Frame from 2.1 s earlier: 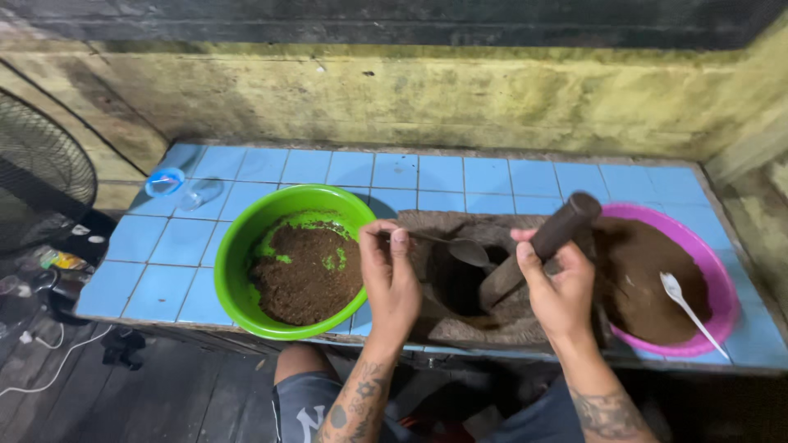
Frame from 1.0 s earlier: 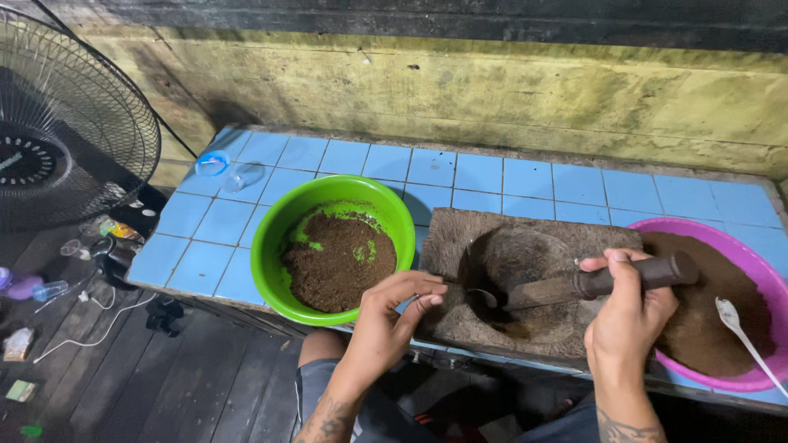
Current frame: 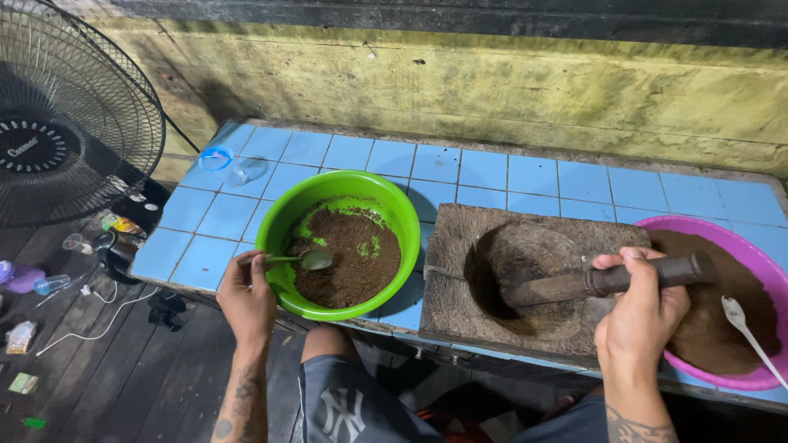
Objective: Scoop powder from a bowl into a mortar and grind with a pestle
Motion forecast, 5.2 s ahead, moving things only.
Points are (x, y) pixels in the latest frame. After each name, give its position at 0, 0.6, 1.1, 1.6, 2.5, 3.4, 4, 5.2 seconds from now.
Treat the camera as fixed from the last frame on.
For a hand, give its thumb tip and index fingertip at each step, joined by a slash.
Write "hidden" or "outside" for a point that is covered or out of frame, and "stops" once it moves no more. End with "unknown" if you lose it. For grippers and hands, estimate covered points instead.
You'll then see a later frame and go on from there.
metal spoon: (288, 258) (303, 264) (318, 261) (328, 252) (336, 246) (328, 223) (447, 208) (484, 250)
dark wooden pestle: (603, 281) (605, 281) (606, 281) (607, 281) (607, 282) (607, 282) (609, 280) (601, 316)
left hand: (259, 258)/(263, 255) (285, 259)/(281, 246) (305, 253)/(311, 251) (324, 243)/(328, 244) (312, 231)/(318, 234) (301, 203)/(304, 205) (428, 178)/(433, 182) (478, 237)/(480, 238)
right hand: (632, 255)/(633, 258) (634, 256)/(637, 258) (639, 255)/(637, 257) (638, 256)/(636, 259) (636, 257)/(642, 261) (630, 261)/(639, 264) (628, 259)/(635, 262) (612, 295)/(612, 329)

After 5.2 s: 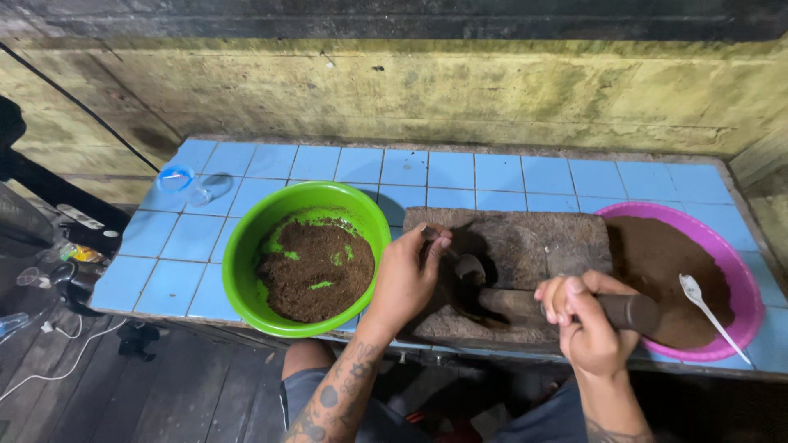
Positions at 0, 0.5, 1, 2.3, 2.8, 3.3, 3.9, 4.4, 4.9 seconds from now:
metal spoon: (451, 252) (439, 236) (438, 257) (361, 260) (282, 272) (268, 290) (275, 287) (298, 284) (307, 276)
dark wooden pestle: (564, 308) (553, 311) (549, 314) (547, 312) (553, 321) (566, 330) (561, 326) (541, 312) (528, 317)
left hand: (444, 240)/(446, 241) (413, 228)/(421, 227) (423, 259)/(431, 253) (336, 271)/(341, 263) (260, 270)/(267, 263) (250, 286)/(256, 281) (258, 284)/(265, 280) (281, 280)/(288, 275) (297, 270)/(303, 268)
right hand: (572, 286)/(575, 319) (554, 292)/(553, 323) (544, 292)/(546, 329) (540, 289)/(541, 325) (549, 307)/(554, 340) (563, 309)/(568, 353) (553, 304)/(558, 345) (529, 288)/(529, 325) (514, 296)/(526, 335)

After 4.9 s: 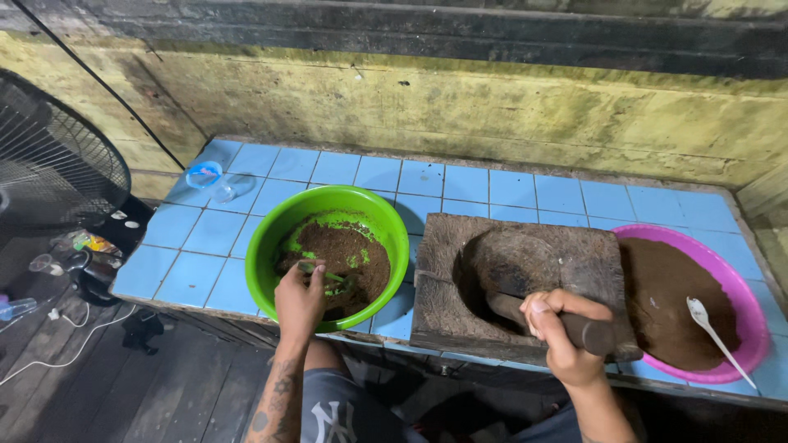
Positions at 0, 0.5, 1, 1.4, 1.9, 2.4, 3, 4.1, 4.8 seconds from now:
metal spoon: (327, 274) (323, 270) (314, 271) (317, 272) (320, 273) (316, 271) (317, 272) (308, 256) (402, 248)
dark wooden pestle: (549, 321) (565, 314) (568, 332) (560, 323) (559, 314) (559, 313) (557, 310) (574, 324) (573, 323)
left hand: (319, 268)/(324, 266) (302, 261)/(308, 260) (286, 260)/(291, 259) (289, 262)/(295, 261) (293, 264)/(297, 263) (292, 261)/(296, 261) (292, 262)/(296, 261) (280, 243)/(286, 242) (378, 225)/(380, 227)
right hand: (536, 301)/(546, 339) (558, 293)/(561, 327) (554, 311)/(566, 353) (545, 299)/(549, 337) (551, 291)/(546, 328) (548, 291)/(548, 328) (545, 285)/(545, 322) (562, 301)/(561, 337) (565, 298)/(562, 335)

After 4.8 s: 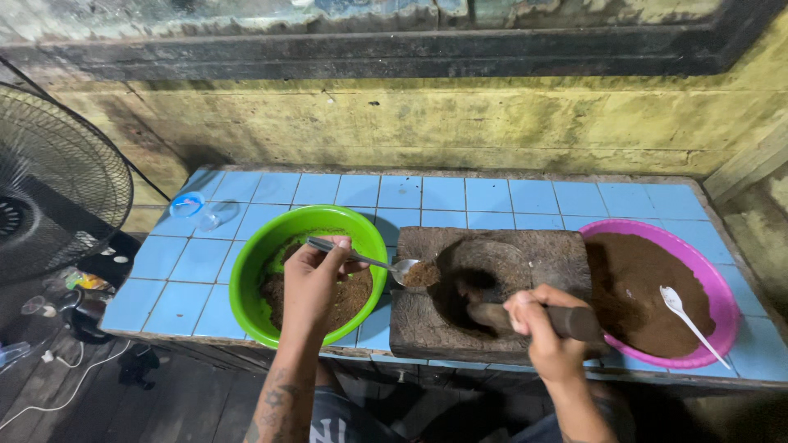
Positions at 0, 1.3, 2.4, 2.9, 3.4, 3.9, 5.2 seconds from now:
metal spoon: (372, 261) (440, 261) (441, 263) (441, 264) (442, 259) (441, 261) (445, 267)
left hand: (347, 241)/(350, 243) (416, 249)/(420, 248) (421, 253)/(427, 252) (422, 255)/(427, 253) (420, 254)/(425, 251) (420, 255)/(425, 251) (428, 264)/(438, 262)
right hand: (523, 296)/(523, 331) (511, 303)/(515, 337) (511, 312)/(526, 352) (513, 314)/(528, 355) (518, 312)/(525, 339) (507, 306)/(509, 337) (528, 312)/(536, 343)

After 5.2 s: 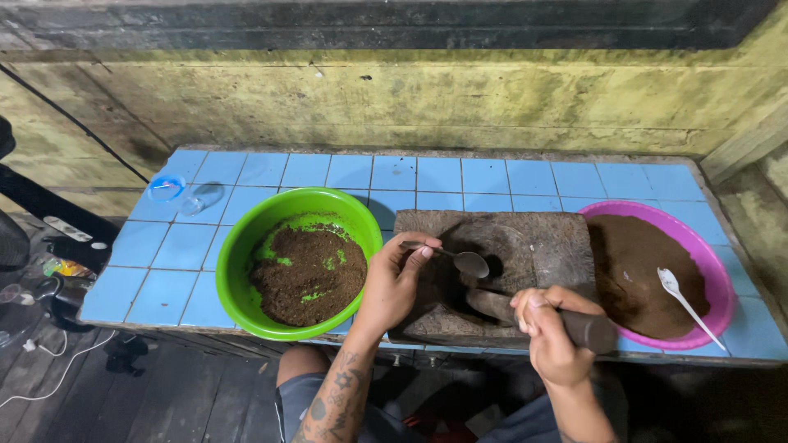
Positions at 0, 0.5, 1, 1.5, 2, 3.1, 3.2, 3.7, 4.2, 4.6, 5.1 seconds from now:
metal spoon: (446, 252) (447, 253) (445, 255) (445, 257) (444, 255) (336, 259) (311, 264) (262, 269) (250, 293) (276, 288) (294, 281)
dark wooden pestle: (538, 316) (536, 319) (532, 310) (522, 311) (531, 323) (527, 321) (525, 317) (537, 321) (541, 303) (532, 306) (527, 306)
left hand: (428, 249)/(438, 247) (427, 249)/(437, 244) (428, 251)/(439, 249) (430, 252)/(439, 250) (427, 253)/(438, 250) (307, 264)/(308, 254) (281, 272)/(282, 263) (233, 274)/(237, 268) (233, 289)/(240, 282) (264, 279)/(270, 272) (282, 269)/(286, 269)
right hand: (533, 300)/(541, 331) (528, 302)/(531, 336) (520, 292)/(522, 323) (505, 292)/(515, 329) (511, 306)/(527, 343) (507, 304)/(523, 342) (506, 302)/(521, 340) (524, 303)/(529, 341) (539, 278)/(544, 313) (529, 282)/(528, 319) (517, 286)/(516, 321)

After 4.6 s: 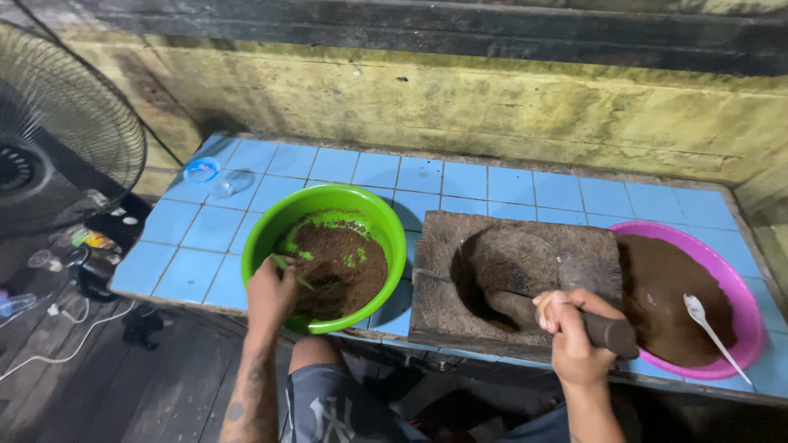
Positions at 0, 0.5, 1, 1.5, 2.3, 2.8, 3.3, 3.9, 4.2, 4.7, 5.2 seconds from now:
metal spoon: (299, 279) (316, 274) (317, 267) (310, 264) (311, 261) (315, 262) (312, 260) (308, 258) (316, 243) (402, 226) (465, 236)
dark wooden pestle: (560, 317) (555, 317) (568, 320) (576, 322) (562, 316) (555, 317) (559, 327) (573, 309) (565, 311) (567, 312) (563, 319)
left hand: (289, 270)/(294, 263) (306, 261)/(309, 262) (298, 258)/(300, 254) (282, 257)/(283, 250) (282, 254)/(284, 250) (284, 254)/(286, 250) (281, 252)/(282, 248) (282, 249)/(284, 244) (291, 228)/(289, 222) (380, 207)/(384, 200) (443, 216)/(446, 214)
right hand: (559, 294)/(555, 330) (546, 296)/(542, 331) (564, 298)/(564, 332) (565, 300)/(568, 340) (555, 295)/(554, 329) (543, 295)/(542, 332) (546, 307)/(553, 346) (572, 282)/(575, 316) (558, 284)/(560, 318) (563, 285)/(561, 319) (558, 299)/(556, 330)

